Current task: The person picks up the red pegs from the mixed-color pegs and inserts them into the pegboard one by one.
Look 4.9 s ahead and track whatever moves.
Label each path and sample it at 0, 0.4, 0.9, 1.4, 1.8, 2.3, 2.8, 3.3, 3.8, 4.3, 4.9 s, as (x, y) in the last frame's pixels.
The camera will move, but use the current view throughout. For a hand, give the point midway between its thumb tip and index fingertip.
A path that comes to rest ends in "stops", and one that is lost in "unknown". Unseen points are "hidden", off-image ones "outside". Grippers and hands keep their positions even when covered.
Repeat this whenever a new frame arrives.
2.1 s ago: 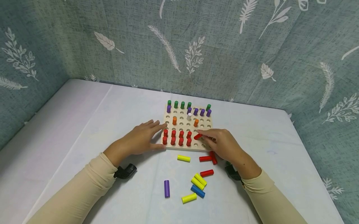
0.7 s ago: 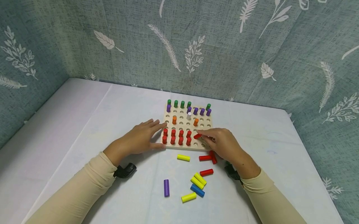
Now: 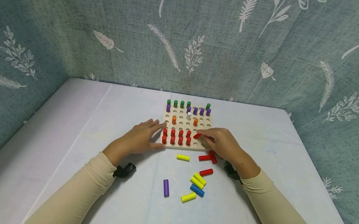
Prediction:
right hand: (194, 136) (194, 135) (194, 135) (193, 135) (191, 136) (192, 132) (204, 129) (210, 131) (211, 136) (212, 139) (214, 141)

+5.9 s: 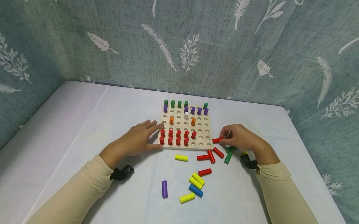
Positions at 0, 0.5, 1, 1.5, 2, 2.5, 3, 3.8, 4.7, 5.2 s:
red wooden peg: (218, 141) (218, 139) (216, 138) (216, 138) (214, 136) (208, 137) (203, 137) (198, 141) stops
right hand: (215, 141) (215, 139) (211, 137) (209, 136) (207, 134) (204, 136) (199, 138) (194, 141) stops

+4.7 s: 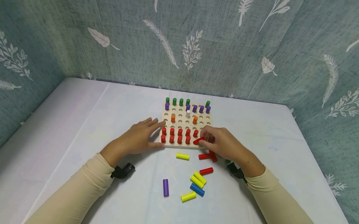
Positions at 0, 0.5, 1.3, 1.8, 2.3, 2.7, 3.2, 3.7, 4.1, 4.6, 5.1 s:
right hand: (195, 141) (193, 141) (192, 141) (192, 141) (192, 143) (192, 141) (196, 140) (206, 139) (210, 144) (210, 147) (210, 147)

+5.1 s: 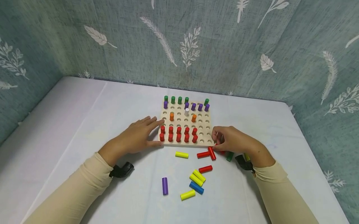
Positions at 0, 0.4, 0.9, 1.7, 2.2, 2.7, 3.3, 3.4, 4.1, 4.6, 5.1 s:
red wooden peg: (220, 150) (221, 150) (221, 149) (214, 143) (210, 141) (207, 138) (205, 134) stops
right hand: (209, 146) (208, 145) (208, 144) (202, 136) (200, 134) stops

